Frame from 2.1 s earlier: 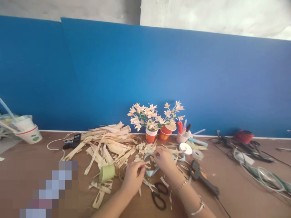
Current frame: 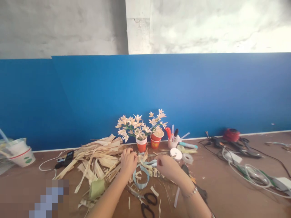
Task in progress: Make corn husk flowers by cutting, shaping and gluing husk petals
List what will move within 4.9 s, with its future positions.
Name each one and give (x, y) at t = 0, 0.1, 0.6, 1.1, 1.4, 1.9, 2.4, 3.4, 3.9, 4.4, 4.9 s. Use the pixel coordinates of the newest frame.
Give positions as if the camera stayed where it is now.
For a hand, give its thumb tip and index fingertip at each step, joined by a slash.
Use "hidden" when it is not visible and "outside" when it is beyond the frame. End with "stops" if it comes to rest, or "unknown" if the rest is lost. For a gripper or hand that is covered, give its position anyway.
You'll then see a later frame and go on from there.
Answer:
small corn husk flower: (137, 161) (138, 161) (140, 162) (140, 163) (133, 157) (132, 153) (130, 151) (133, 154) stops
thin flower stem stick: (154, 156) (153, 156) (143, 161) (142, 161) (140, 162) (137, 163) stops
left hand: (136, 158)/(137, 160) (135, 157)/(137, 159) (137, 165)/(138, 168) (138, 167)/(140, 166) (137, 160)/(137, 160) (132, 156)/(133, 157) (132, 155)/(132, 155) (134, 158)/(134, 159) (135, 159)/(134, 160) stops
right hand: (162, 166)/(159, 167) (160, 164)/(156, 163) (145, 161)/(145, 165) (143, 162)/(144, 167) (146, 183)/(145, 186) (141, 168)/(140, 166) (141, 172)/(139, 169) (142, 173)/(139, 169) (142, 173)/(139, 170) (141, 172)/(139, 169) (141, 170)/(139, 167)

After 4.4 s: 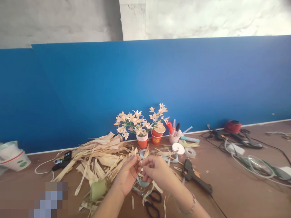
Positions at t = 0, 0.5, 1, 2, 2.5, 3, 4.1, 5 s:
small corn husk flower: (134, 152) (134, 151) (134, 152) (134, 152) (134, 153) (134, 153) (139, 152) (142, 154)
left hand: (138, 158)/(137, 156) (138, 157)/(137, 156) (138, 157)/(137, 158) (137, 156)/(139, 158) (138, 157)/(140, 159) (139, 157)/(141, 159) (142, 159)/(143, 160) (144, 161)/(144, 164)
right hand: (144, 171)/(142, 167) (144, 169)/(142, 165) (144, 170)/(141, 166) (144, 169)/(141, 165) (143, 168)/(141, 169) (141, 166)/(140, 168) (142, 157)/(141, 156) (146, 160)/(146, 162)

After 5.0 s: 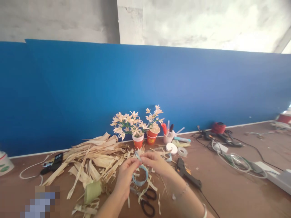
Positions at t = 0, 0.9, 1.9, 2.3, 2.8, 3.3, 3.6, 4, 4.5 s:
black hot glue gun: (184, 170) (170, 157) (154, 165) (153, 170) (153, 171) (155, 172) stops
left hand: (140, 160)/(140, 163) (140, 160)/(139, 165) (141, 162)/(140, 167) (142, 165)/(140, 171) stops
right hand: (143, 159)/(142, 161) (164, 163)/(165, 165) (150, 168)/(150, 168) (152, 173)/(153, 173) (152, 171)/(153, 172) (153, 173)/(154, 173) (155, 175)/(154, 173) stops

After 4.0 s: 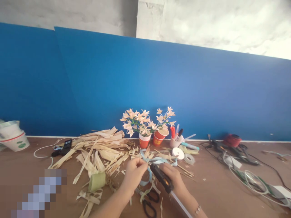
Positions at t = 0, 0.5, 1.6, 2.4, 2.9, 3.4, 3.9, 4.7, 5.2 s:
black hot glue gun: (162, 177) (162, 177) (164, 170) (162, 172) (163, 174) (184, 158) (187, 172) (190, 177) (190, 177)
light blue ribbon: (146, 172) (147, 172) (147, 172) (146, 172) (146, 173) (145, 171) (144, 171) (142, 168) (141, 167)
small corn husk flower: (146, 154) (147, 155) (149, 155) (149, 155) (149, 155) (146, 152) (142, 147) (142, 148) (144, 150)
left hand: (146, 165)/(146, 170) (147, 165)/(146, 170) (148, 163)/(147, 169) (148, 163)/(146, 168) (147, 163)/(145, 168) (145, 160)/(143, 163) (142, 155)/(140, 159) (141, 155)/(140, 159) (144, 157)/(143, 160)
right hand: (159, 180)/(159, 178) (160, 180)/(159, 177) (161, 173)/(162, 173) (160, 176)/(160, 176) (159, 177)/(162, 179) (180, 163)/(182, 160) (189, 175)/(186, 171) (144, 158)/(145, 158) (144, 158)/(147, 158)

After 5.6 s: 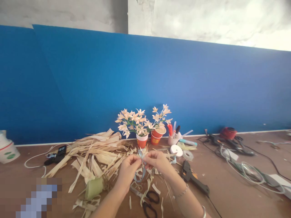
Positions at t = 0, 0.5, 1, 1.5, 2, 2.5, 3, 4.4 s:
right hand: (142, 158)/(145, 162) (143, 158)/(147, 163) (144, 159)/(147, 163) (143, 158)/(145, 156) (143, 155)/(142, 159) (145, 156)/(147, 161) (146, 161)/(145, 163) (140, 160)/(144, 164)

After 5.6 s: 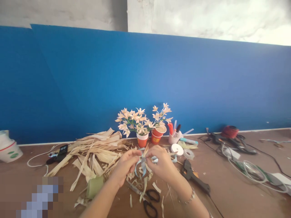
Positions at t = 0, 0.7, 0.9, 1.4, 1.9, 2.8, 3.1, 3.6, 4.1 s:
light blue ribbon: (142, 165) (143, 163) (144, 164) (143, 159) (142, 162) (142, 164) (143, 162) (140, 164) (143, 163)
small corn husk flower: (144, 152) (146, 154) (147, 157) (149, 164) (149, 158) (145, 153) (146, 155) (145, 157) (146, 154)
left hand: (141, 157)/(141, 155) (146, 161)/(145, 160) (146, 160)/(146, 165) (145, 158)/(144, 163) (143, 155)/(142, 159) (144, 157)/(143, 161) (144, 158)/(144, 161) (142, 154)/(141, 159) (144, 160)/(143, 163)
right hand: (150, 159)/(146, 161) (145, 159)/(146, 154) (146, 159)/(146, 156) (145, 160)/(141, 159) (146, 159)/(144, 159) (146, 161)/(146, 163) (147, 164)/(144, 165) (147, 159)/(143, 157) (148, 165)/(147, 168)

